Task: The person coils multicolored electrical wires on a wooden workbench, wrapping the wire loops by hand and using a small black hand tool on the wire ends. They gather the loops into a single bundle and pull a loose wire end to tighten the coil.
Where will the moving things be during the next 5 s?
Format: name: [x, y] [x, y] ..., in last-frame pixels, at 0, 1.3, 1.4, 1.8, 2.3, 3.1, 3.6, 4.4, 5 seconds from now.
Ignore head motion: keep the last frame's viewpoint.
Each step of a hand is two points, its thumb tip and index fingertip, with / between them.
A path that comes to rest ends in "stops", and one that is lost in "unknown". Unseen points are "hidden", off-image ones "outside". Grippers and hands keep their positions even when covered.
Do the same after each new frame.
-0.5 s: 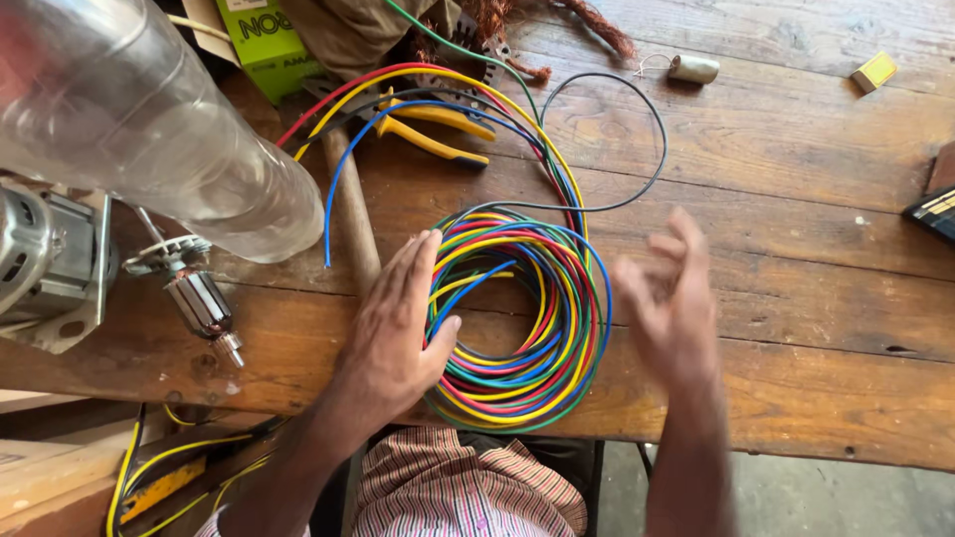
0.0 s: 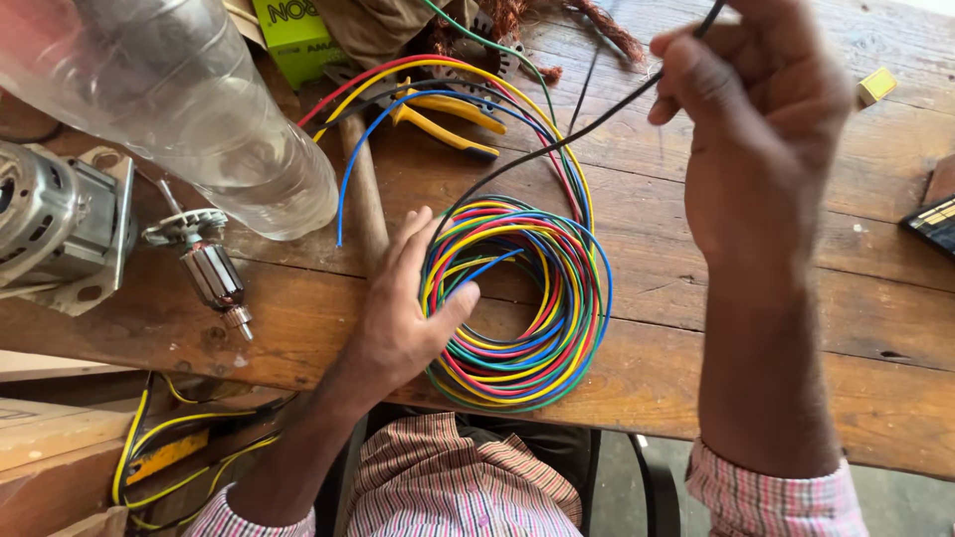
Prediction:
coil of multicolored wires: [512, 303] [498, 303] [498, 303] [498, 303] [498, 303] [507, 298] [510, 287] [511, 283] [520, 276]
black wire: [612, 112] [598, 329] [602, 328] [562, 374] [561, 378] [743, 384] [747, 373] [752, 359] [767, 332]
left hand: [465, 287]/[442, 222] [453, 439]/[482, 386] [430, 433]/[457, 364] [439, 377]/[428, 303] [465, 392]/[490, 418] [547, 365]/[532, 330] [539, 414]/[551, 343] [603, 384]/[587, 358] [565, 348]/[566, 348]
right hand: [702, 67]/[731, 13] [611, 409]/[618, 382] [613, 399]/[623, 371] [509, 476]/[495, 440] outside/[549, 491] [850, 391]/[826, 373] unknown

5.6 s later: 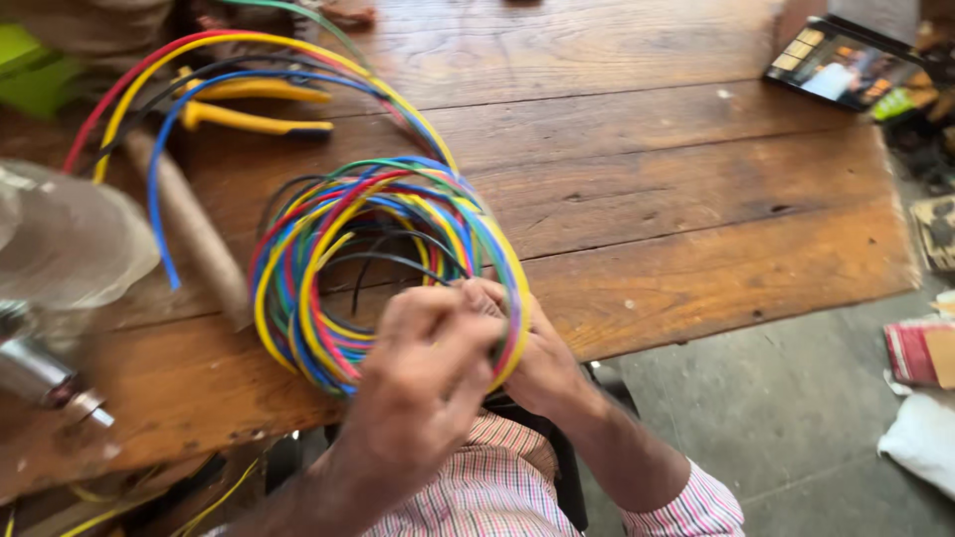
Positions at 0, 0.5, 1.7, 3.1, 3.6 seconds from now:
coil of multicolored wires: [385, 279] [377, 286] [309, 256] [411, 275] [438, 278]
black wire: [410, 261] [407, 252] hidden [492, 217] [319, 108]
left hand: [495, 345]/[481, 320] [449, 274]/[405, 262] [692, 159]/[706, 26] [407, 182]/[410, 142] [342, 204]/[331, 150]
right hand: [481, 318]/[454, 305] [465, 323]/[427, 282] [567, 281]/[589, 221] [452, 364]/[431, 336] [388, 258]/[390, 240]

